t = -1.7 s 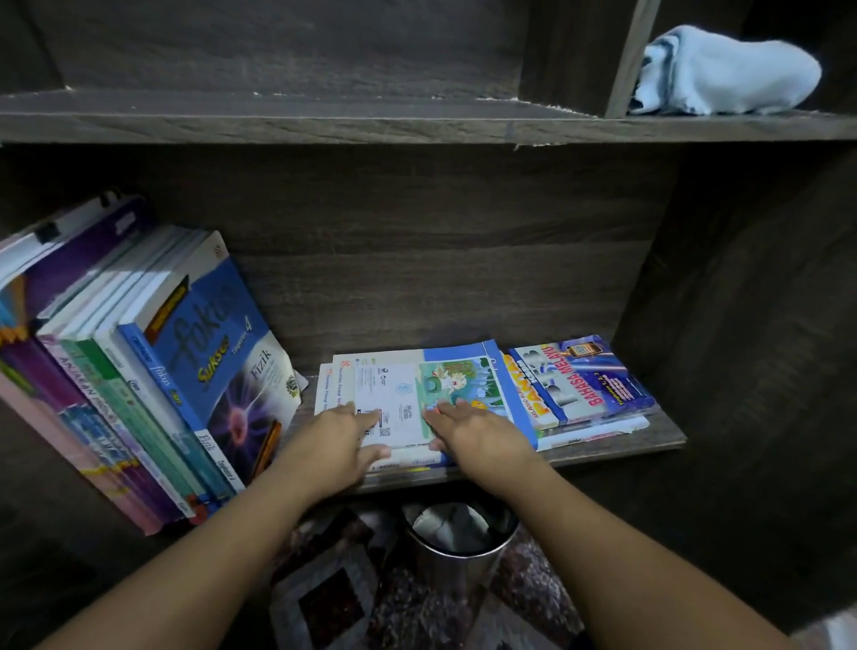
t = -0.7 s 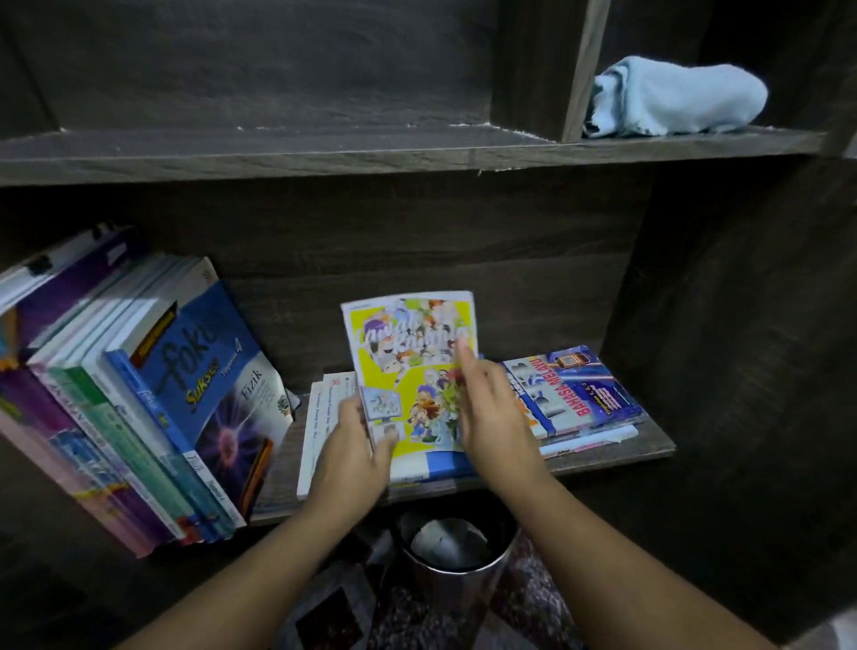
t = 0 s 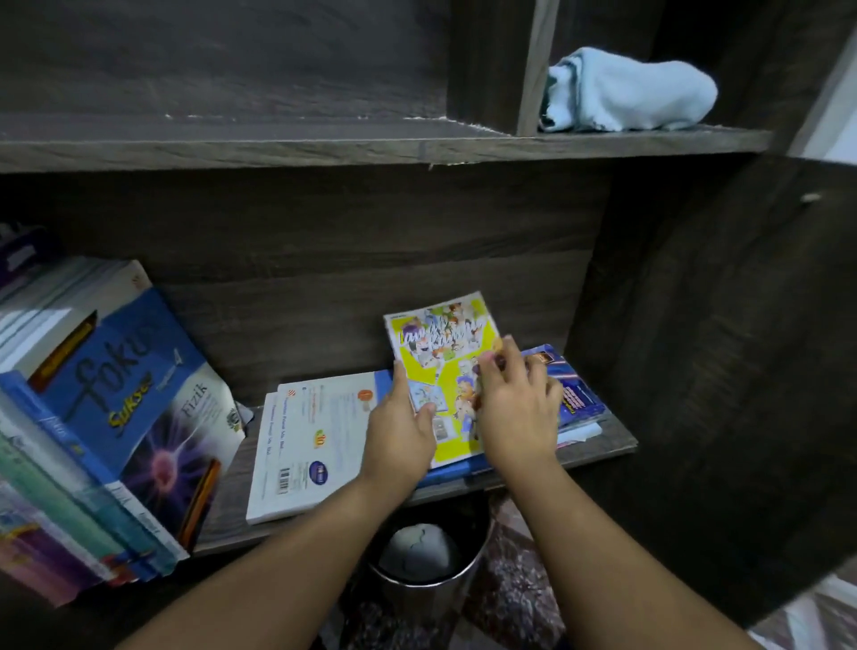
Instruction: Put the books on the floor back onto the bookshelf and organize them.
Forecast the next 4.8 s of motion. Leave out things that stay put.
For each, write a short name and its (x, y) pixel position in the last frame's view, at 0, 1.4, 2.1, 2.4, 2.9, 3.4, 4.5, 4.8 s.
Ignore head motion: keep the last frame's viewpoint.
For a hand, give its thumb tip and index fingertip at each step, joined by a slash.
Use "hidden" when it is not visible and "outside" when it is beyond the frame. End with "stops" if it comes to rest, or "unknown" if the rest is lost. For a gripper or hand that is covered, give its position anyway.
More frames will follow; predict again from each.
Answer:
yellow comic book: (449, 373) (534, 400) stops
blue Fokus Biologi textbook: (362, 432) (367, 425) (326, 343) (323, 375) (306, 385) (131, 410) (149, 412) (149, 412)
blue Fokus Kimia textbook: hidden (265, 523) (265, 523) (265, 523) (265, 523) (265, 523) (265, 523) (305, 454)
left hand: (428, 397)/(396, 349) (317, 496)/(314, 440) (269, 380)/(265, 365) (270, 362)/(211, 303) (265, 326)/(240, 248) (48, 314)/(70, 229) (332, 479)/(316, 418) (348, 499)/(347, 444)
right hand: (481, 392)/(486, 350) (435, 442)/(407, 406) (390, 382)/(416, 316) (382, 407)/(382, 336) (364, 406)/(361, 340) (267, 470)/(243, 417) (421, 475)/(399, 431) (424, 480)/(405, 432)

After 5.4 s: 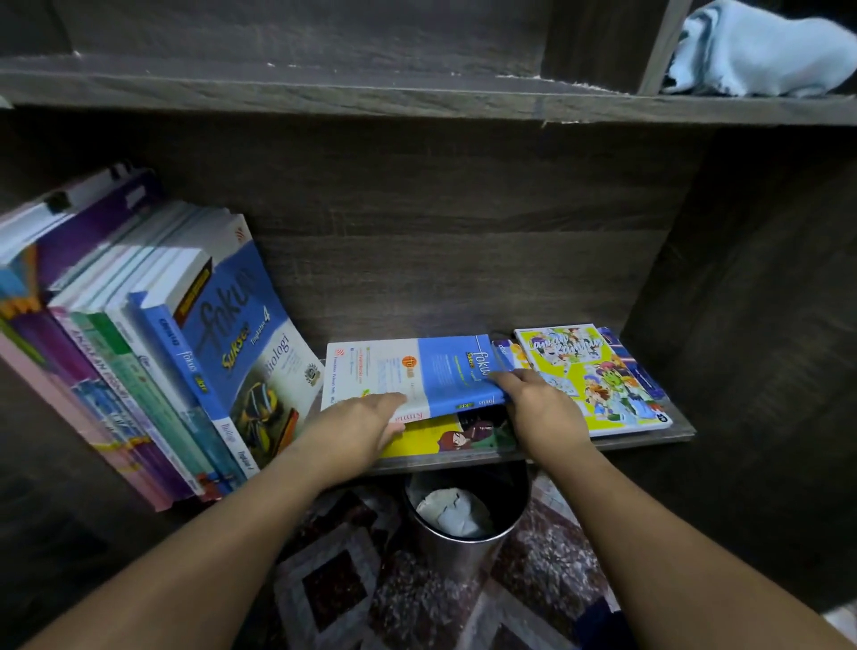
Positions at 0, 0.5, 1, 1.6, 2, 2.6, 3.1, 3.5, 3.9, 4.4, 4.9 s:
blue Fokus Kimia textbook: (418, 378) (385, 359) (258, 328) (189, 318) (106, 335) (90, 314) (48, 287) (99, 304) (151, 311) (129, 315) (116, 334)
left hand: (402, 422)/(406, 391) (393, 389)/(385, 370) (279, 293)/(242, 226) (254, 299)/(238, 278) (213, 354)/(186, 244) (177, 393)/(180, 310) (204, 368)/(177, 330) (178, 365)/(190, 297) (173, 374)/(171, 293) (169, 405)/(162, 295) (141, 391)/(123, 293)
right hand: (513, 396)/(488, 364) (461, 385)/(479, 325) (414, 443)/(399, 406) (395, 456)/(377, 418) (360, 455)/(346, 411) (250, 483)/(263, 376) (247, 493)/(266, 373) (244, 504)/(300, 369) (309, 401)/(316, 345) (276, 484)/(280, 365) (229, 459)/(268, 337)

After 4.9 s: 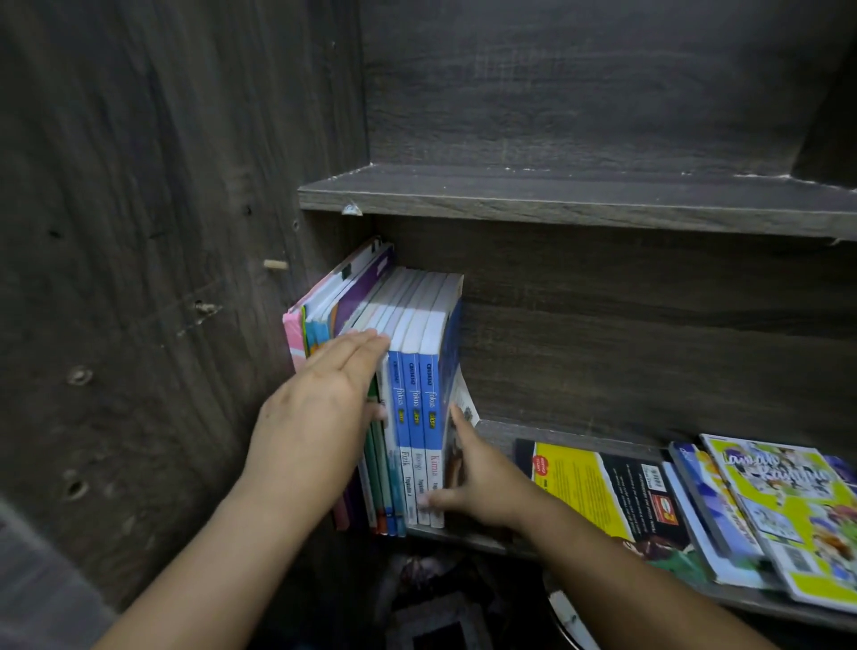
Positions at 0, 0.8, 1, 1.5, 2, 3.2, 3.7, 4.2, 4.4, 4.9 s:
left hand: (372, 427)/(379, 346) (371, 393)/(337, 378) (361, 379)/(336, 375) (348, 392)/(330, 379) (371, 390)/(344, 328) (365, 432)/(348, 354) (372, 450)/(287, 347) (362, 442)/(288, 331) (355, 428)/(325, 322) (678, 498)/(675, 436)
right hand: (411, 502)/(452, 393) (425, 418)/(439, 313) (424, 400)/(408, 326) (432, 398)/(408, 323) (434, 396)/(410, 322) (432, 418)/(406, 329) (437, 414)/(407, 333) (436, 417)/(409, 330) (478, 424)/(449, 326) outside/(826, 500)

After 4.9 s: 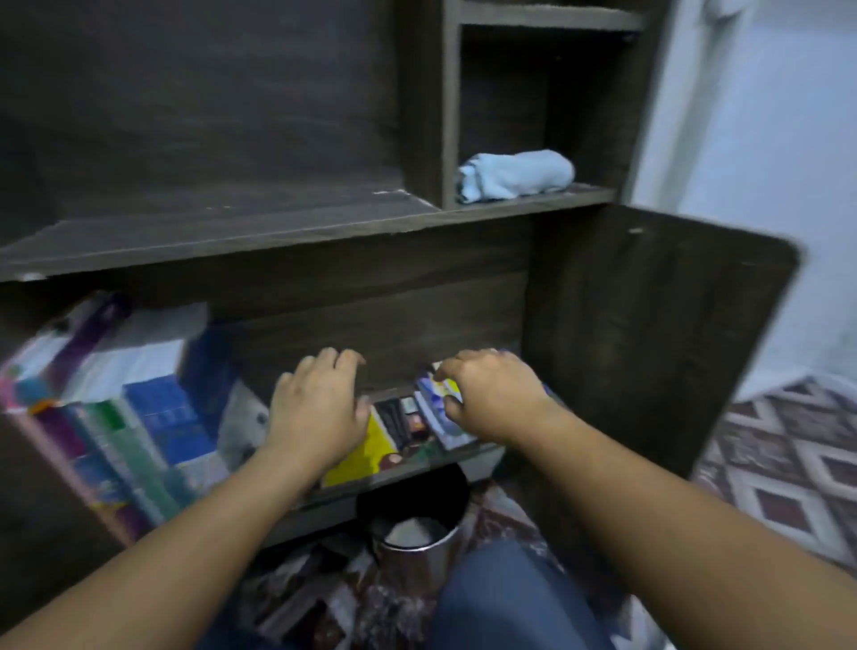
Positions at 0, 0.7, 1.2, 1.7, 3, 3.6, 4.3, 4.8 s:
blue Fokus textbook and black Tips book stack: hidden outside outside outside outside outside outside (833, 629)
left hand: (364, 405)/(355, 369) (688, 578)/(687, 554) (698, 636)/(704, 623) (695, 640)/(701, 623) outside/(690, 645) outside/(702, 635) (727, 629)/(739, 593) (714, 571)/(714, 553)
right hand: (443, 396)/(434, 374) (788, 625)/(766, 597) outside outside outside outside outside (795, 594)/(805, 584)

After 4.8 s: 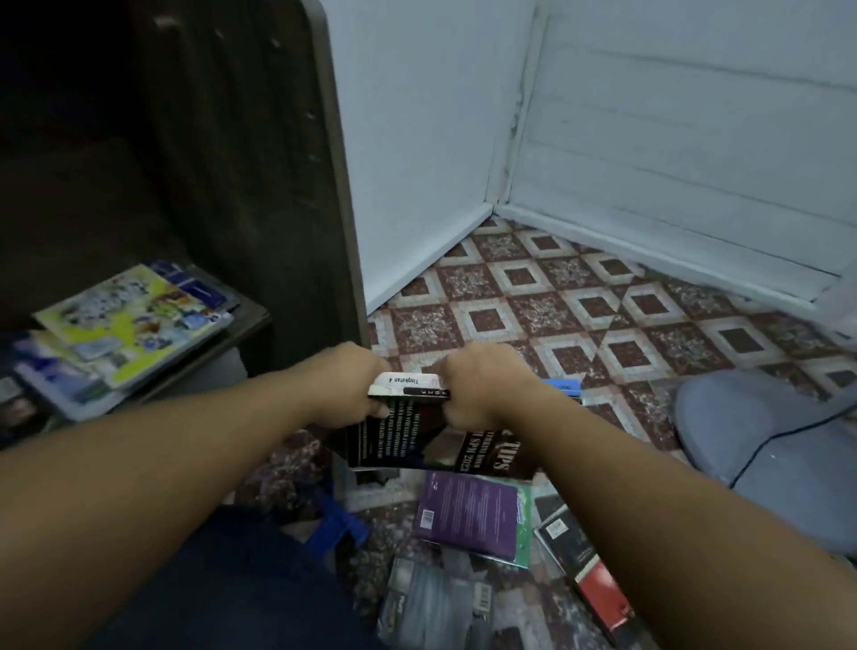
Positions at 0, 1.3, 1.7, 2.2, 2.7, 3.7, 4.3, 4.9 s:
blue Fokus textbook and black Tips book stack: (455, 418) outside outside outside stops
grey Ekonomi Asas book: (437, 607) (437, 607) (437, 607) (437, 607) (437, 607) (431, 614) (437, 499) (356, 412)
left hand: (388, 413)/(389, 396) outside outside (272, 469)/(268, 435) (404, 479)/(405, 455) (423, 491)/(424, 470) (405, 464)/(410, 436) (317, 418)/(319, 396)
right hand: (441, 400)/(447, 388) outside (36, 487)/outside (333, 458)/(336, 447) (444, 532)/(441, 515) (450, 594)/(448, 570) (449, 489)/(435, 479) (362, 401)/(346, 376)

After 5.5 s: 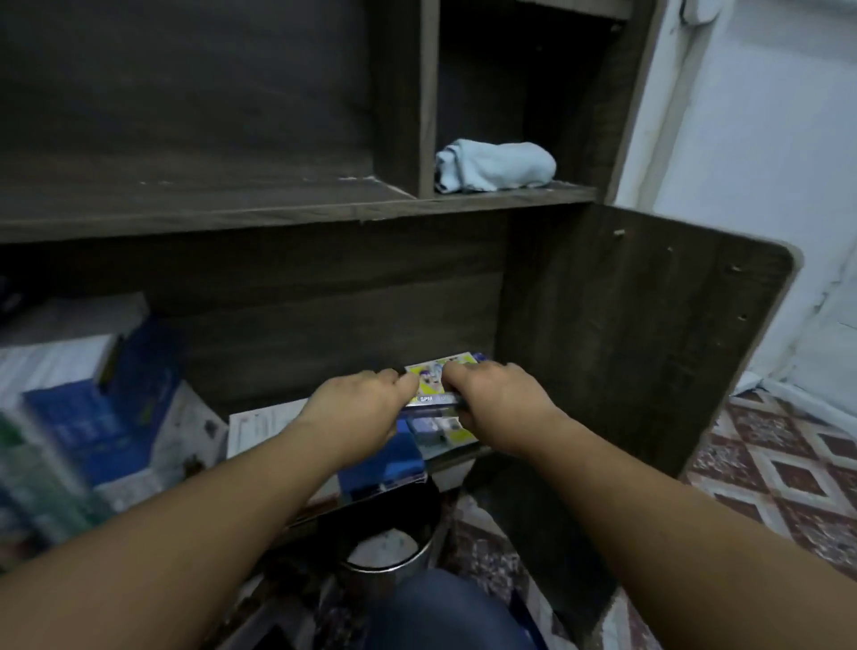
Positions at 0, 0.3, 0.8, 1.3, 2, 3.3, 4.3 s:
grey Ekonomi Asas book: (428, 406) (351, 400) (342, 439) (303, 431) stops
thick purple book with pink spine: outside outside outside outside outside outside (712, 631)
left hand: (397, 409)/(404, 388) (286, 425)/(302, 409) (310, 480)/(301, 441) (568, 523)/(568, 499) outside/(695, 629) outside/(671, 626) (676, 638)/(680, 592)
right hand: (455, 395)/(446, 384) (386, 403)/(374, 397) (396, 451)/(374, 438) (657, 599)/(649, 590) outside outside (740, 646)/(748, 637)

